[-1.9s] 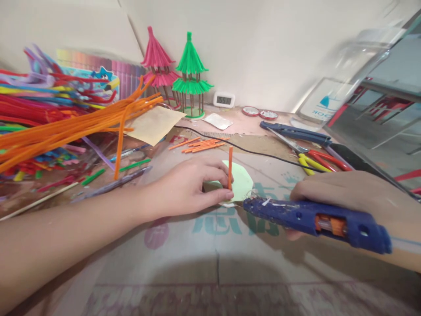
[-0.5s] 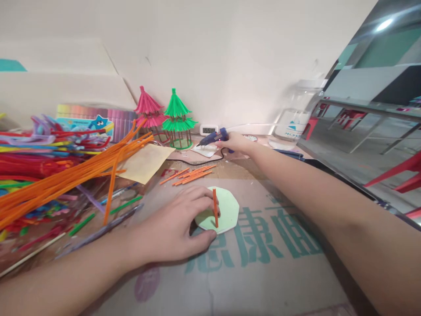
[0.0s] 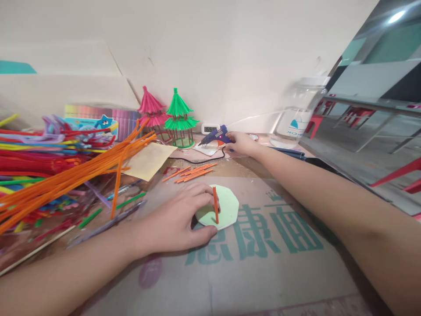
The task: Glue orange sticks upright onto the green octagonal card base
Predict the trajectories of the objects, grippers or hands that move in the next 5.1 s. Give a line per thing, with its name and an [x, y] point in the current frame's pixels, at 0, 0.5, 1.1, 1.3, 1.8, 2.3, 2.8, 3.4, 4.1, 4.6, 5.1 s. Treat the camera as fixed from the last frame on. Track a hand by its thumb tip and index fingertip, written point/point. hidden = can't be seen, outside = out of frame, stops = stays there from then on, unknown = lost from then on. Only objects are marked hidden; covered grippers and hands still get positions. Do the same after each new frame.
short orange stick: [216, 205] [216, 205] [216, 205] [216, 205] [216, 205] [216, 205] [216, 205] [216, 205] [217, 204] [224, 210] [224, 207]
right hand: [226, 148]/[225, 141] [227, 149]/[226, 145] [249, 190]/[241, 191] [243, 235]/[227, 232] [240, 234]/[228, 236] [240, 233]/[223, 236] [244, 230]/[231, 231] [243, 248]/[240, 249] [208, 205]/[209, 198] [216, 210]/[224, 219] [217, 208]/[225, 217]

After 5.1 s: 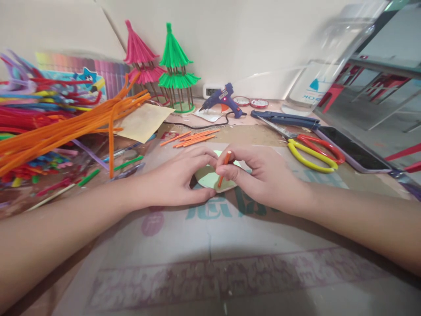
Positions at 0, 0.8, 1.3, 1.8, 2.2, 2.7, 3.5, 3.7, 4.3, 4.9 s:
green octagonal card base: [217, 172] [217, 172] [217, 172] [217, 172] [217, 172] [217, 172] [217, 172] [217, 172] [219, 160] [219, 160]
short orange stick: [224, 169] [224, 167] [221, 167] [222, 168] [224, 167] [224, 167] [224, 164] [224, 165] [203, 155] [203, 155]
left hand: [213, 191]/[218, 180] [208, 170]/[219, 148] [208, 172]/[233, 144] [211, 192]/[223, 155] [212, 190]/[223, 164] [210, 186]/[221, 156] [209, 184]/[224, 157] [210, 184]/[224, 156] [202, 171]/[216, 161] [210, 163]/[213, 152]
right hand: [215, 168]/[224, 178] [235, 138]/[235, 156] [232, 136]/[236, 155] [243, 128]/[234, 140] [218, 166]/[218, 165] [240, 130]/[227, 140] [237, 172]/[215, 148] [238, 169]/[216, 147] [232, 134]/[223, 126] [227, 139]/[220, 132]

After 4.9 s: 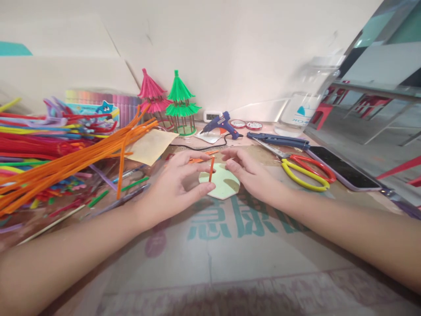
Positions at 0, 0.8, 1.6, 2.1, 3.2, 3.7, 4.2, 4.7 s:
short orange stick: hidden hidden hidden [250, 158] [229, 173] [230, 173] [230, 167] [256, 153]
left hand: [211, 184]/[214, 173] [198, 169]/[205, 165] [187, 165]/[184, 170] [217, 179]/[216, 188] [226, 176]/[230, 199] [225, 175]/[225, 199] [214, 169]/[217, 189] [220, 184]/[224, 176]
right hand: [226, 162]/[220, 154] [226, 164]/[222, 159] [229, 157]/[242, 174] [241, 160]/[231, 156] [233, 156]/[240, 173] [239, 158]/[243, 163] [237, 172]/[243, 172] [249, 141]/[244, 178]

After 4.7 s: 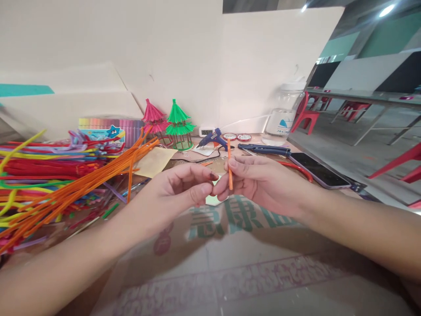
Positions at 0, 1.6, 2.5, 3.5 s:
short orange stick: [230, 166] [206, 199] [207, 194] hidden
left hand: [209, 189]/[213, 183] [214, 188]/[207, 193] [198, 183]/[194, 177] unknown
right hand: [225, 158]/[223, 183] [209, 208]/[206, 220] [208, 204]/[210, 203] [215, 145]/[217, 142]

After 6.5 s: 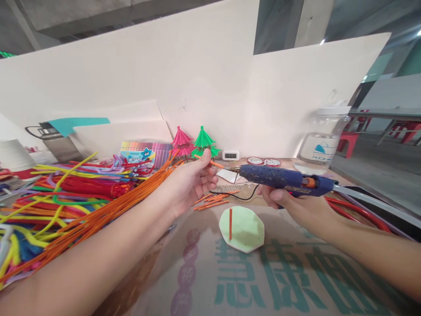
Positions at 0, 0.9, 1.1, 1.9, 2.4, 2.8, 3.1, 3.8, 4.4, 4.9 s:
blue hot glue gun: [273, 175] [237, 162] [236, 160] [241, 160] stops
short orange stick: [210, 162] [201, 149] [203, 150] [251, 190] [271, 192] [274, 221] [267, 236] [260, 236] stops
left hand: [217, 145]/[212, 166] [209, 132]/[204, 159] [212, 134]/[206, 159] [261, 196]/[246, 204] [227, 192]/[220, 175] [241, 247]/[244, 219] [243, 253]/[252, 237] [244, 255]/[253, 240] [243, 256]/[252, 243] [243, 254]/[253, 234]

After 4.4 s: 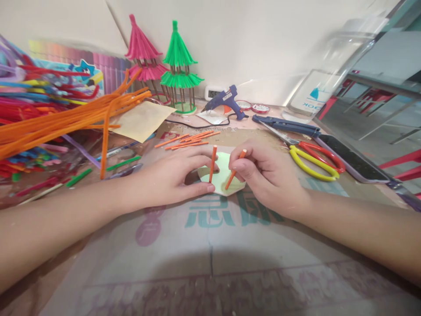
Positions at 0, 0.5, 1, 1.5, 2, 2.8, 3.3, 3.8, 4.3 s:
right hand: [230, 159]/[233, 174] [227, 161]/[232, 175] [226, 167]/[217, 161] [225, 170]/[231, 184] [226, 170]/[234, 183] [243, 174]/[229, 142] [235, 177]/[225, 165] [231, 177]/[223, 150] [229, 174]/[223, 143]

